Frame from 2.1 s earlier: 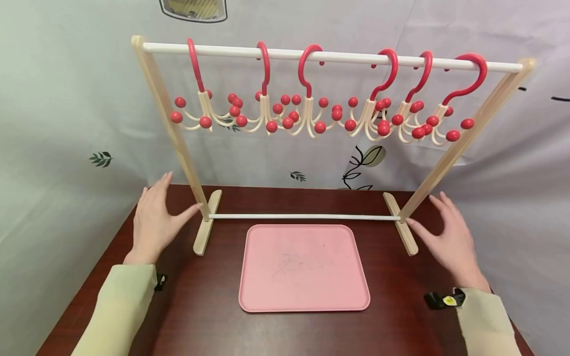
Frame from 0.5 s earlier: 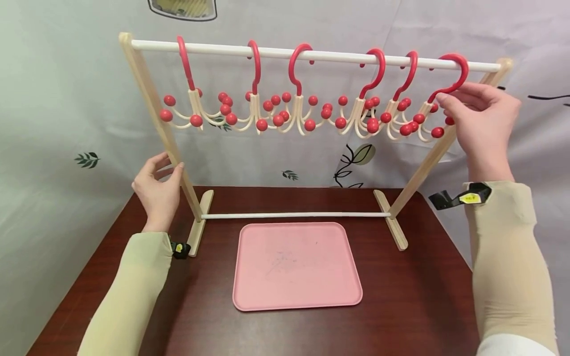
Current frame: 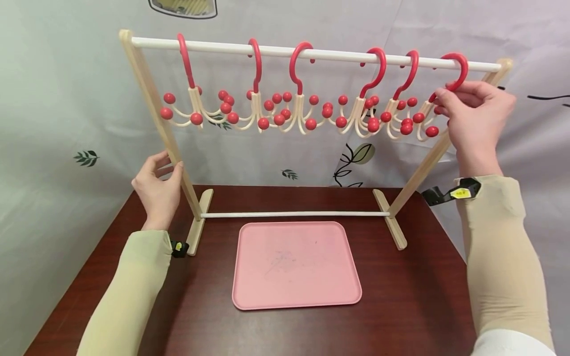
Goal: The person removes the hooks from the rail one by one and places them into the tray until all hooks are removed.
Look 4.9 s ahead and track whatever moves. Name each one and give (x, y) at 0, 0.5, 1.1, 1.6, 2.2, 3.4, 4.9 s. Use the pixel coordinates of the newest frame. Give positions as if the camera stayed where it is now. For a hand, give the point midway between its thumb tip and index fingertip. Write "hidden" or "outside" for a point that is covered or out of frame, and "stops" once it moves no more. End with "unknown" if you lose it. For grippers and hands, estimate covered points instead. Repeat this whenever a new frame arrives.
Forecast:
red and cream multi-prong hook: (427, 108) (440, 103) (462, 98) (459, 140) (381, 205) (266, 237) (259, 236)
right hand: (444, 83) (459, 75) (491, 69) (487, 118) (392, 191) (262, 230) (274, 236)

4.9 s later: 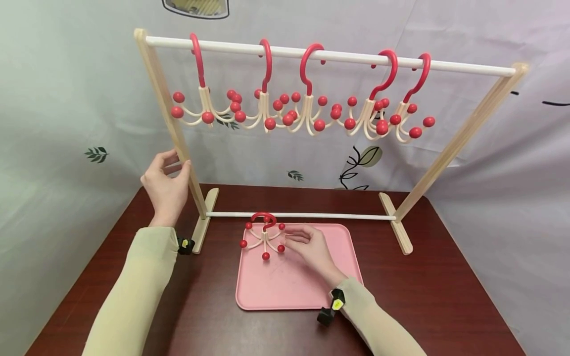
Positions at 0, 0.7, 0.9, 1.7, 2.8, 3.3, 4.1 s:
right hand: (280, 236) (316, 240) (328, 238) (375, 219) (443, 145) (431, 98) (416, 75)

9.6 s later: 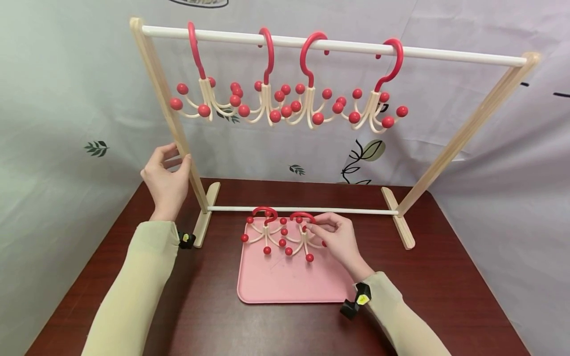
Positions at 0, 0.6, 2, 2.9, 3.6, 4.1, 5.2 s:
right hand: (306, 225) (304, 222) (331, 220) (369, 180) (396, 126) (393, 80) (388, 71)

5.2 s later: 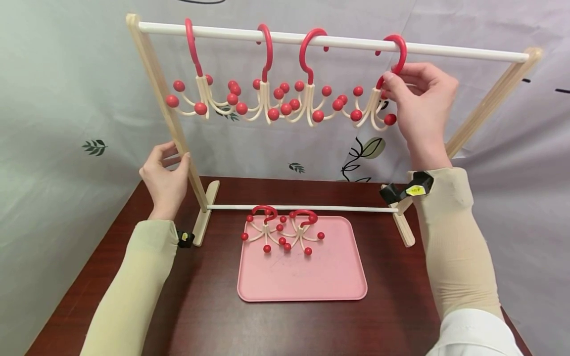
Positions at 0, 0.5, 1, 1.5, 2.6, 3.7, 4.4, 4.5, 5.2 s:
red and cream multi-prong hook: (375, 96) (383, 90) (396, 92) (388, 126) (365, 185) (344, 228) (335, 232) stops
right hand: (388, 67) (400, 60) (418, 62) (408, 100) (374, 170) (347, 219) (337, 224) (337, 223) (342, 225)

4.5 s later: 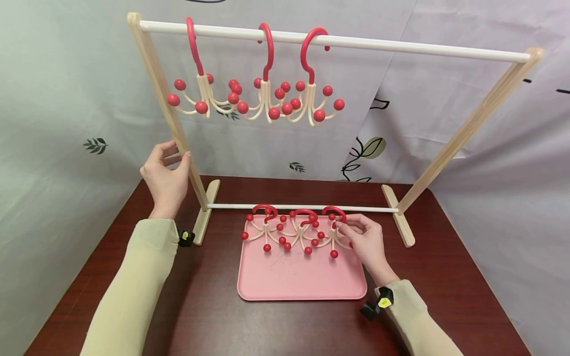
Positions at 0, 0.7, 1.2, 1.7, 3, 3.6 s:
right hand: (337, 223) (342, 224) (344, 218) (356, 198) (331, 87) unknown

